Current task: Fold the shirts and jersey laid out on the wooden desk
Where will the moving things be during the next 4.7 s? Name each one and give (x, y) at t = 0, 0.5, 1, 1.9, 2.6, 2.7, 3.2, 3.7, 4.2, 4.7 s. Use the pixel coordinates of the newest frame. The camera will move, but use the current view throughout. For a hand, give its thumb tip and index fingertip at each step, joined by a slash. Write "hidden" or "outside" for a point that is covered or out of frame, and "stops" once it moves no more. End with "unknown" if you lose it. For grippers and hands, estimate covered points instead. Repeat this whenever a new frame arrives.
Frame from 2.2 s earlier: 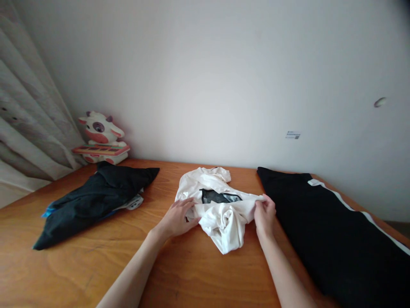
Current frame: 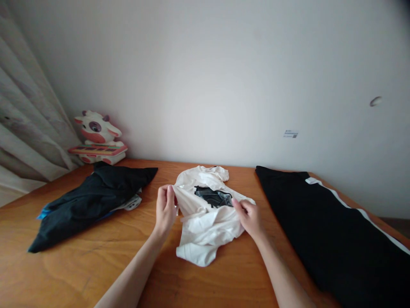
white T-shirt with dark print: (210, 206) (207, 204) (206, 204) (209, 218) (204, 240) (204, 240) (204, 240) (206, 244) stops
left hand: (171, 187)/(174, 192) (164, 187)/(160, 186) (197, 212)/(196, 213) (198, 219)/(202, 219) (193, 198)/(194, 199) (185, 196)/(185, 195) (180, 197)/(177, 194) (196, 205)/(198, 210) (201, 219)/(203, 211) (190, 201)/(186, 195)
right hand: (234, 202)/(242, 216) (256, 192)/(254, 200) (228, 208)/(230, 208) (232, 210)/(230, 216) (224, 210)/(223, 209) (222, 212)/(219, 205) (228, 213)/(220, 202) (223, 210)/(227, 215) (232, 214)/(219, 206) (228, 204)/(227, 201)

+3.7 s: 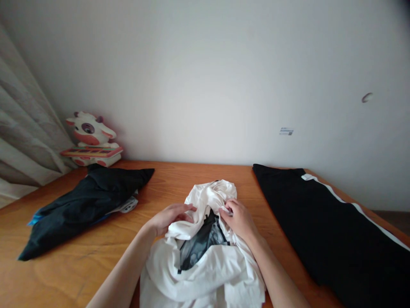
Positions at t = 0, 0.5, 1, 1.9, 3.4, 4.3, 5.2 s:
left hand: (193, 206)/(196, 210) (199, 219)/(201, 211) (187, 201)/(182, 195) (186, 207)/(186, 198) (174, 192)/(171, 191) (169, 189)/(170, 189) (180, 200)/(174, 210)
right hand: (221, 210)/(225, 214) (230, 213)/(216, 205) (225, 203)/(224, 200) (245, 200)/(247, 197) (239, 203)/(238, 203) (247, 210)/(246, 210) (238, 208)/(238, 211)

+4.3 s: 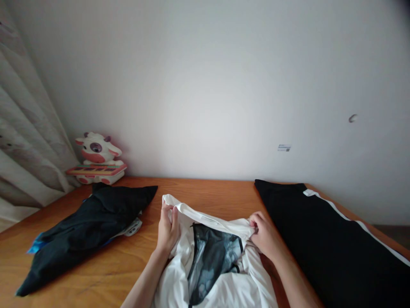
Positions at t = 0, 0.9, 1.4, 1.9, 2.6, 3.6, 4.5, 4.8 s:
white T-shirt with dark print: (213, 264) (215, 268) (212, 272) (209, 255) (206, 240) stops
left hand: (175, 209)/(176, 209) (187, 222)/(181, 233) (180, 234)/(180, 240) (204, 206)/(198, 200) (197, 204)/(193, 192) unknown
right hand: (254, 231)/(253, 230) (245, 228)/(245, 231) (253, 249)/(255, 247) (225, 210)/(228, 198) (224, 209)/(231, 201) (226, 213)/(234, 203) stops

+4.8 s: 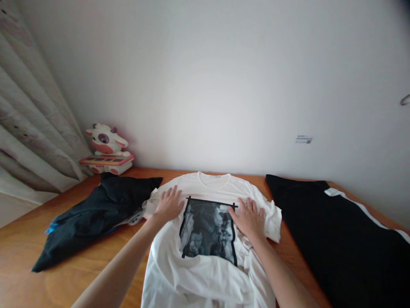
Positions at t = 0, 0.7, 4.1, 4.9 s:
white T-shirt with dark print: (208, 236) (207, 237) (207, 251) (203, 247)
left hand: (186, 202)/(184, 193) (226, 230)/(219, 209) (153, 280)/(155, 255) (258, 269)/(261, 245)
right hand: (231, 208)/(240, 199) (268, 207)/(275, 208) (307, 293)/(300, 291) (288, 221)/(289, 223)

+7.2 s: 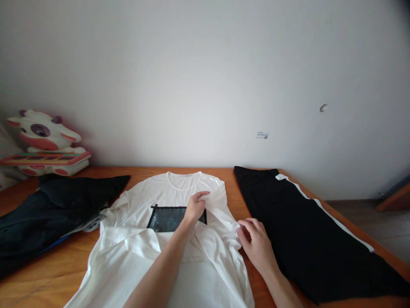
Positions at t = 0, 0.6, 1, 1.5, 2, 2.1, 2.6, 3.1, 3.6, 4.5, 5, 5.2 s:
white T-shirt with dark print: (174, 236) (172, 235) (173, 231) (171, 230) (174, 230) (175, 231) (176, 236) (177, 237) (174, 233) (175, 227) stops
left hand: (203, 205)/(208, 194) (198, 209)/(207, 201) (218, 190)/(217, 187) (221, 180)/(218, 177) (218, 193)/(208, 193) (213, 199)/(205, 196) (198, 204)/(198, 199) (197, 205)/(200, 198) (225, 199)/(221, 190) (222, 187)/(222, 181) (227, 206)/(224, 195) (223, 199)/(221, 190)
right hand: (240, 229)/(236, 224) (239, 231)/(235, 233) (231, 221)/(234, 230) (232, 222)/(235, 230) (228, 229)/(233, 228) (227, 235)/(229, 227) (227, 232)/(227, 231) (228, 235)/(227, 235) (231, 231)/(227, 232) (232, 225)/(228, 226) (236, 227)/(230, 227) (237, 227)/(231, 227)

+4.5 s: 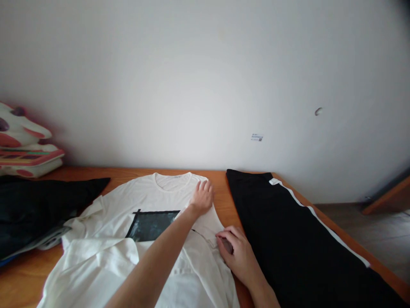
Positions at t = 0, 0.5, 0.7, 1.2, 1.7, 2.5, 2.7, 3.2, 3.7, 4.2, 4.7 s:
white T-shirt with dark print: (155, 242) (154, 244) (154, 244) (154, 244) (155, 247) (156, 247) (156, 247) (157, 248) (154, 252) (153, 251) (145, 257)
left hand: (212, 193)/(213, 186) (216, 215)/(214, 202) (213, 207)/(211, 197) (212, 197)/(207, 188) (215, 217)/(214, 204) (206, 211)/(209, 199) (204, 208)/(207, 196) (190, 214)/(189, 200) (173, 242)/(178, 232) (173, 261)/(179, 258) (158, 233)/(154, 244)
right hand: (220, 240)/(216, 240) (225, 242)/(218, 242) (226, 242)/(219, 242) (226, 243)/(219, 243) (226, 243)/(220, 244) (227, 243)/(220, 243) (227, 243)/(220, 243) (226, 243)/(220, 244) (225, 243)/(220, 244) (224, 240)/(220, 241) (168, 234)/(166, 239)

